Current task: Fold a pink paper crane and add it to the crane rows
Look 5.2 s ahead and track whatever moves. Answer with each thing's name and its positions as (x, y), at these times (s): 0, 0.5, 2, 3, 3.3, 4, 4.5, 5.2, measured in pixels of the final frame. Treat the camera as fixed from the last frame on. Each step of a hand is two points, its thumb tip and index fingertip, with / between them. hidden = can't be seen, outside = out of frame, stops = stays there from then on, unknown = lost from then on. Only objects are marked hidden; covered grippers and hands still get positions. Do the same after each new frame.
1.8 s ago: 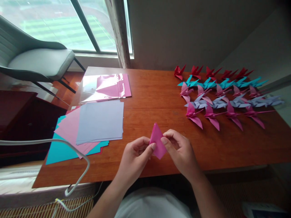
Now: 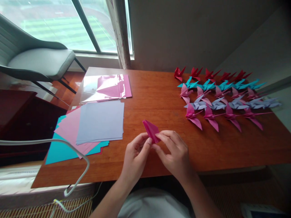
partly folded pink origami paper: (152, 131) (155, 135) (154, 134) (158, 139) (161, 142) (161, 146) (164, 146) (162, 161)
left hand: (155, 139)/(157, 136) (156, 142)/(155, 141) (156, 142)/(155, 140) (155, 144)/(156, 144) (158, 145)/(160, 145) (158, 145)/(158, 150) (160, 152)/(161, 154) (164, 149)/(166, 150)
right hand: (155, 144)/(154, 136) (164, 139)/(159, 141) (160, 145)/(155, 142) (160, 143)/(157, 143) (163, 143)/(160, 144) (162, 140)/(162, 144) (167, 142)/(168, 144) (164, 153)/(159, 158)

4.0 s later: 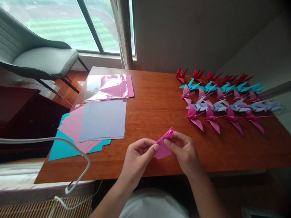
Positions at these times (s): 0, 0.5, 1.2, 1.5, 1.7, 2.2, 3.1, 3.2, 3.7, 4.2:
partly folded pink origami paper: (163, 145) (166, 145) (163, 160) (162, 162) (162, 160) (162, 161) (163, 158) (163, 158) (163, 144) (159, 138)
left hand: (160, 144)/(160, 149) (162, 152)/(163, 153) (166, 148)/(168, 149) (164, 148)/(166, 151) (164, 147)/(164, 150) (162, 146)/(161, 151) (163, 151)/(162, 156) (163, 151)/(162, 156) (161, 147)/(160, 152) (163, 144)/(162, 150)
right hand: (164, 140)/(164, 144) (169, 141)/(169, 143) (166, 152)/(160, 157) (164, 151)/(161, 157) (164, 148)/(163, 148) (162, 148)/(163, 152) (163, 147)/(163, 149) (163, 146)/(164, 150) (161, 142)/(160, 142) (161, 140)/(161, 148)

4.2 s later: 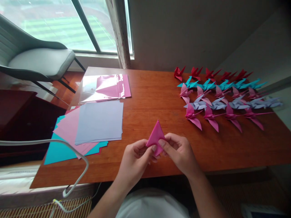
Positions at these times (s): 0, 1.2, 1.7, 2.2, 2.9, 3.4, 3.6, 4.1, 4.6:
partly folded pink origami paper: (156, 139) (159, 138) (156, 137) (151, 139) (154, 140) (158, 136) (157, 133) (154, 141) (159, 148)
left hand: (160, 145)/(160, 151) (159, 146)/(162, 148) (157, 146)/(161, 147) (153, 141)/(157, 137) (154, 139)/(157, 139) (153, 141)/(151, 133) (153, 147)/(157, 131) (157, 144)/(161, 137) (162, 148)/(167, 150)
right hand: (158, 141)/(159, 149) (167, 136)/(167, 132) (161, 143)/(165, 144) (159, 148)/(149, 144) (163, 138)/(163, 137) (161, 142)/(163, 148) (157, 145)/(158, 147) (163, 139)/(163, 130) (157, 140)/(151, 139)

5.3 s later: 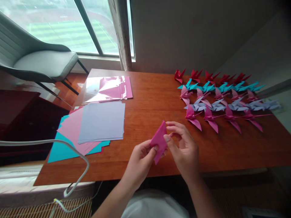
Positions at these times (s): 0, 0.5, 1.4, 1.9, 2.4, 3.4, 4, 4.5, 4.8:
partly folded pink origami paper: (159, 141) (159, 140) (156, 140) (157, 141) (159, 140) (156, 141) (154, 141) (154, 139) (156, 139)
left hand: (164, 146)/(167, 144) (160, 144)/(164, 141) (154, 140)/(157, 138) (151, 140)/(159, 144) (159, 142)/(165, 139) (154, 141)/(162, 146) (152, 140)/(150, 154) (150, 138)/(152, 149) (156, 141)/(162, 141)
right hand: (166, 135)/(166, 130) (164, 141)/(165, 142) (169, 144)/(164, 139) (163, 136)/(161, 132) (169, 140)/(166, 133) (159, 142)/(158, 139) (164, 147)/(156, 147) (165, 150)/(153, 149) (165, 140)/(163, 136)

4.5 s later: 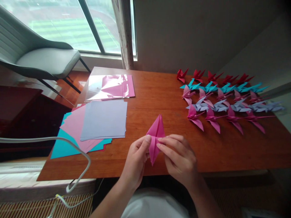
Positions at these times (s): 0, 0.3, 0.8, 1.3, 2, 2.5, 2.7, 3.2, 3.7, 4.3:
partly folded pink origami paper: (156, 137) (158, 138) (159, 138) (159, 137) (160, 138) (163, 140) (165, 142) (166, 147) (162, 142) (160, 143)
left hand: (153, 137)/(154, 147) (158, 140)/(164, 140) (162, 142)/(165, 136) (162, 142)/(164, 135) (165, 144)/(167, 145) (169, 148)/(168, 151) (169, 149)/(169, 152) (168, 150)/(167, 160) (163, 145)/(166, 149) (159, 142)/(158, 149)
right hand: (167, 149)/(156, 147) (167, 139)/(165, 135) (164, 139)/(161, 142) (163, 139)/(163, 141) (163, 140)/(162, 142) (161, 136)/(161, 134) (163, 134)/(166, 143) (167, 132)/(169, 145) (169, 135)/(166, 145) (162, 143)/(163, 150)

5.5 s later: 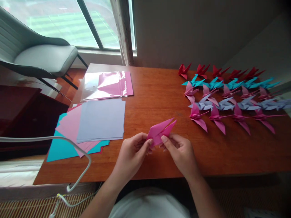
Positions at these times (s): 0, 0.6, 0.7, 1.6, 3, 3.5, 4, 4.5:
partly folded pink origami paper: (159, 133) (154, 135) (153, 133) (157, 132) stops
left hand: (154, 141)/(154, 145) (147, 135)/(150, 131) (146, 133)/(149, 128) (152, 145)/(157, 139) (155, 135)/(158, 136) (155, 136)/(159, 135) (155, 139)/(158, 140) (155, 138)/(158, 137)
right hand: (162, 137)/(158, 138) (162, 138)/(153, 133) (161, 138)/(154, 132) (163, 143)/(159, 140) (161, 135)/(161, 139) (162, 135)/(160, 138) (162, 139)/(157, 141) (161, 136)/(160, 139)

